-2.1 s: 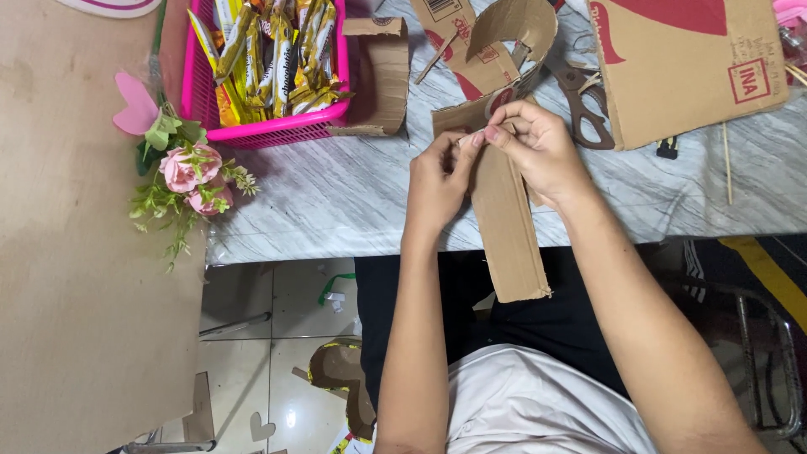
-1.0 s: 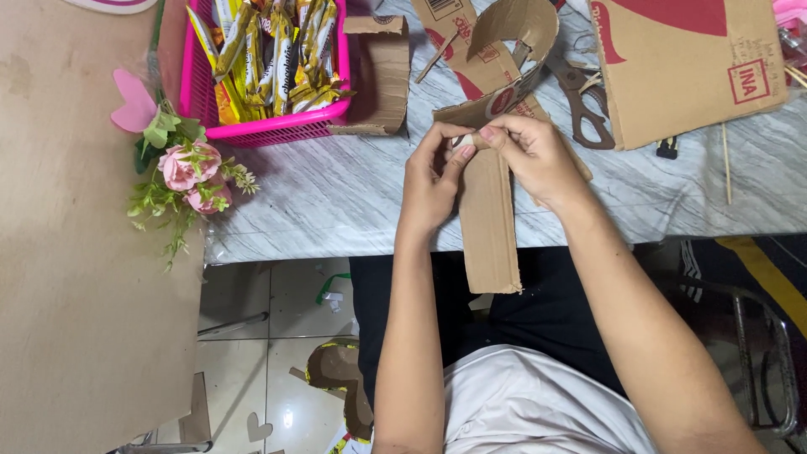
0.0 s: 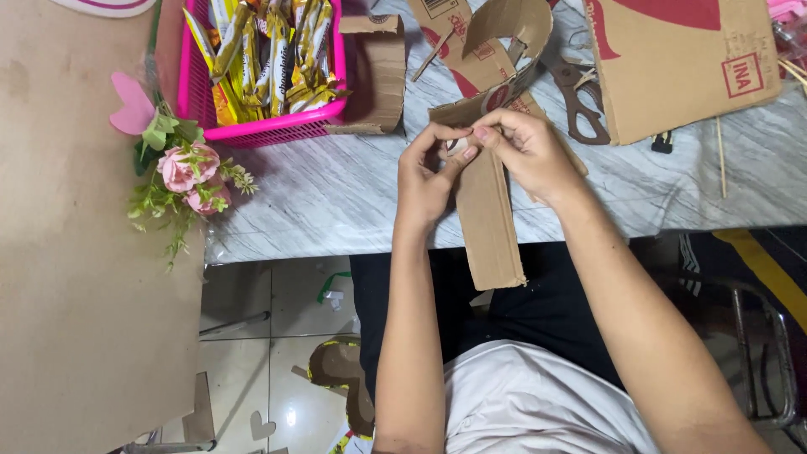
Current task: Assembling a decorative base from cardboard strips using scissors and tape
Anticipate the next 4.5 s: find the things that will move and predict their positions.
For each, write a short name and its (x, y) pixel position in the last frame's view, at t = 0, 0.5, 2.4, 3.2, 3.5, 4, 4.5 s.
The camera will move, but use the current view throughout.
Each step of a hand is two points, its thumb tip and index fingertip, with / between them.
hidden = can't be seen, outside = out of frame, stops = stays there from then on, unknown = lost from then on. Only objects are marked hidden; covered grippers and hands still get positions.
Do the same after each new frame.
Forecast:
long brown cardboard strip: (485, 212) (487, 210) (476, 198) (473, 200) (472, 199) (487, 202) (514, 200)
white tape roll: hidden hidden hidden (321, 193) (342, 191) stops
right hand: (477, 126)/(468, 129) (474, 133)/(469, 134) (484, 142)/(478, 119) (481, 140)/(478, 117) (479, 141)/(478, 121) (487, 129)/(482, 112) (499, 120)/(481, 97)

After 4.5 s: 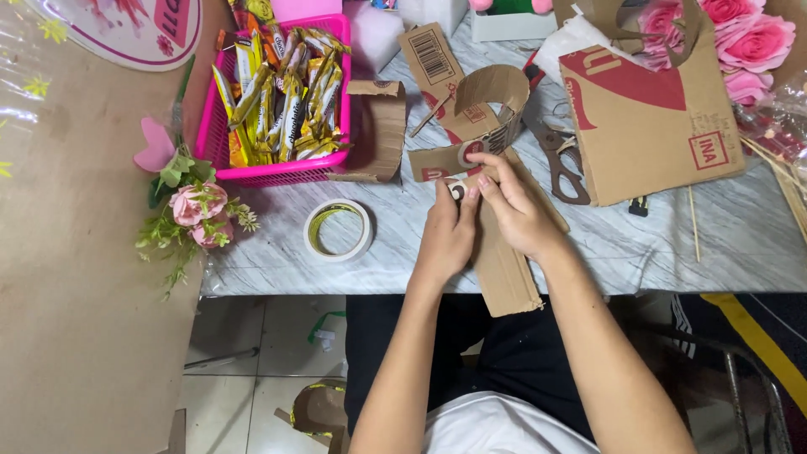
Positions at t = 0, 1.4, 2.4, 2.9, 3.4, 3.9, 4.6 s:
long brown cardboard strip: (498, 250) (476, 240) (479, 235) (470, 233) (475, 229) (473, 230) (461, 223)
left hand: (472, 182)/(470, 190) (477, 191)/(470, 180) (474, 188)/(464, 174) (477, 191)/(461, 176) (465, 181)/(452, 169) (460, 179)/(440, 171) (433, 169)/(438, 165)
right hand: (485, 176)/(470, 155) (477, 176)/(474, 172) (474, 176)/(476, 165) (477, 173)/(477, 166) (487, 167)/(484, 153) (477, 180)/(474, 161) (468, 182)/(459, 172)

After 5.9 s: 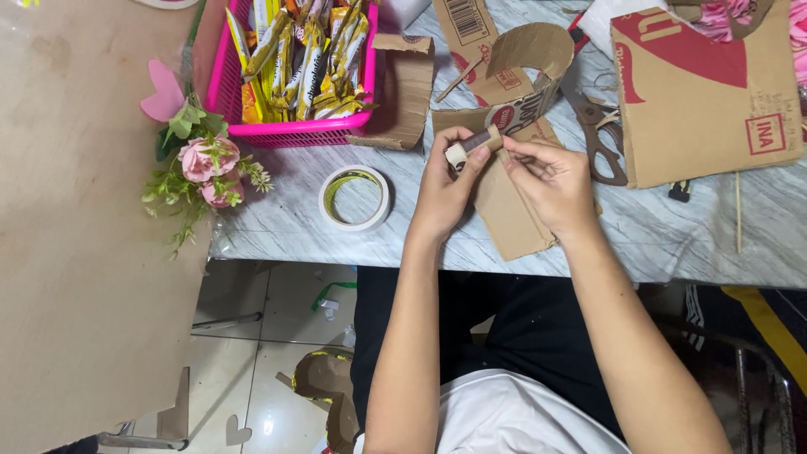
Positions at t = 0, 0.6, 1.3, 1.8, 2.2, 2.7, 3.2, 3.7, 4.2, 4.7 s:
long brown cardboard strip: (501, 195) (500, 192) (509, 200) (510, 197) (511, 195) (508, 188) (502, 173) (508, 163) (504, 167) (504, 157)
left hand: (486, 144)/(473, 133) (492, 152)/(476, 139) (501, 167)/(488, 148) (497, 145)/(498, 130) (501, 155)/(493, 134) (509, 166)/(492, 135) (509, 168)/(491, 139) (511, 159)/(503, 131) (511, 167)/(502, 147) (499, 149)/(494, 137)
right hand: (502, 163)/(505, 137) (505, 163)/(508, 128) (503, 144)/(500, 134) (506, 145)/(508, 129) (499, 148)/(503, 127) (505, 144)/(504, 126) (509, 147)/(504, 122) (519, 138)/(515, 124) (508, 145)/(510, 127) (506, 148)/(512, 128)

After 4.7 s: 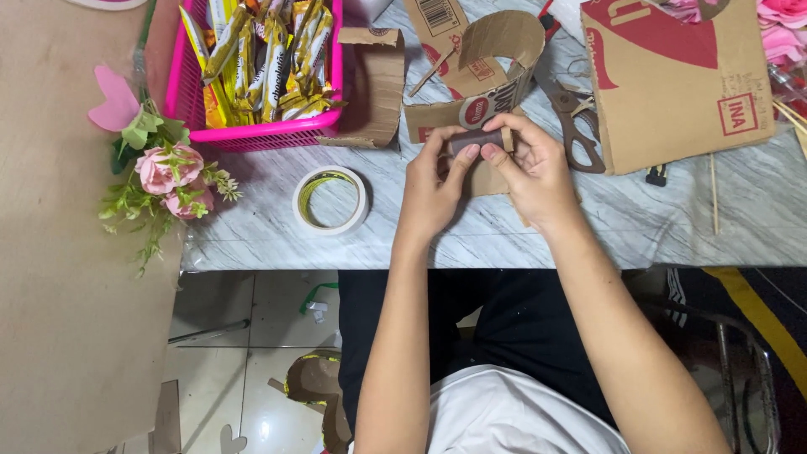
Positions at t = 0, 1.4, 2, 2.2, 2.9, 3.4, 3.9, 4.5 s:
long brown cardboard strip: (480, 154) (482, 144) (485, 148) (489, 147) (485, 155) (493, 169) (473, 174) (464, 166)
left hand: (475, 145)/(469, 134) (482, 153)/(471, 129) (493, 168)/(476, 133) (493, 171)/(478, 129) (509, 175)/(498, 131) (516, 205)/(504, 138) (509, 176)/(489, 153) (500, 167)/(479, 148)
right hand: (482, 145)/(487, 123) (493, 145)/(491, 126) (492, 140)/(491, 124) (500, 138)/(498, 132) (506, 130)/(497, 130) (526, 124)/(497, 135) (502, 140)/(476, 148) (496, 132)/(470, 153)

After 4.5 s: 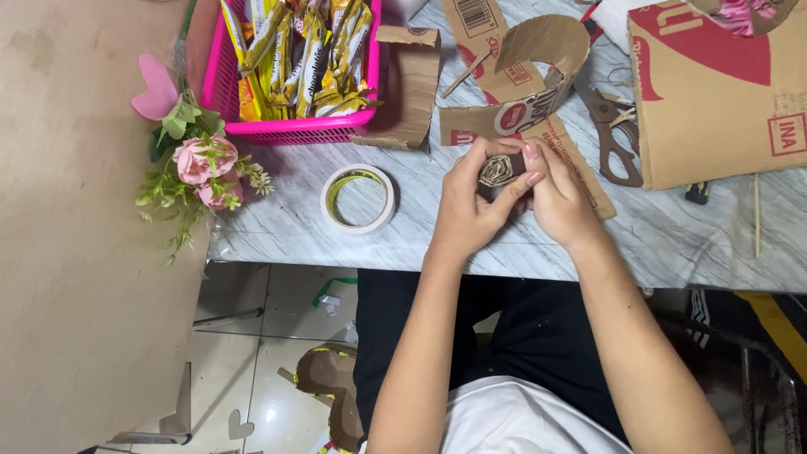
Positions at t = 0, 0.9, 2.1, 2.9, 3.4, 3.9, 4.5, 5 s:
long brown cardboard strip: (499, 173) (500, 153) (519, 152) (524, 149) (511, 128) (479, 142) (476, 131) (477, 150)
left hand: (540, 177)/(518, 156) (520, 172)/(499, 130) (492, 170)/(508, 137) (517, 189)/(499, 103) (499, 135)/(502, 127) (490, 127)/(466, 118) (479, 143)/(461, 110) (490, 154)/(469, 119)
right hand: (534, 141)/(505, 160) (520, 157)/(520, 131) (527, 161)/(536, 120) (522, 165)/(530, 108) (534, 128)/(523, 68) (499, 111)/(488, 78) (489, 117)/(489, 64) (486, 170)/(487, 87)

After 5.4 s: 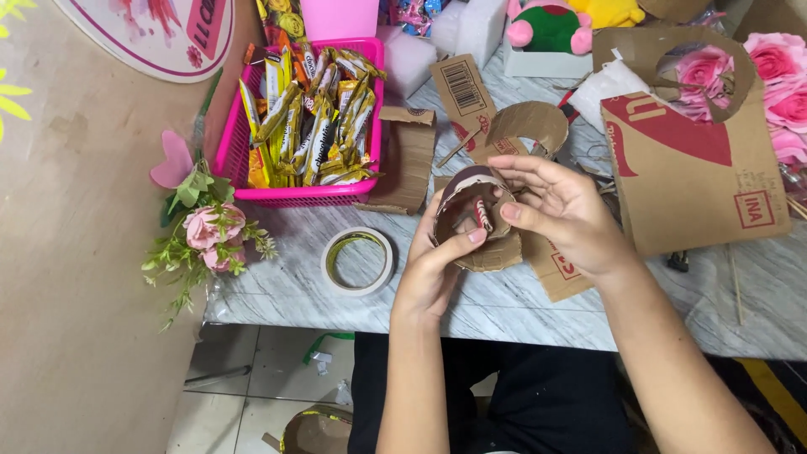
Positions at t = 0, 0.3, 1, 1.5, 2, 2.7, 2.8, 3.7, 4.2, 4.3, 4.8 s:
long brown cardboard strip: (478, 219) (493, 212) (495, 224) (491, 240) (494, 239) (490, 199) (481, 194) (435, 215) (448, 213) (450, 215) (503, 157)
left hand: (483, 232)/(466, 185) (393, 196)/(467, 177) (437, 215)/(477, 235) (433, 207)/(486, 233) (498, 262)/(490, 207) (497, 228)/(476, 224) (487, 218)/(469, 219) (476, 208)/(476, 213) (479, 208)/(483, 200) (479, 211)/(489, 201) (511, 269)/(481, 180)
right hand: (497, 211)/(493, 158) (506, 188)/(488, 149) (493, 200)/(476, 160) (486, 220)/(465, 174) (485, 188)/(456, 167) (510, 139)/(491, 135) (516, 143)/(497, 133) (461, 209)/(471, 150) (473, 213)/(491, 149) (475, 217)/(488, 152) (573, 137)/(561, 95)

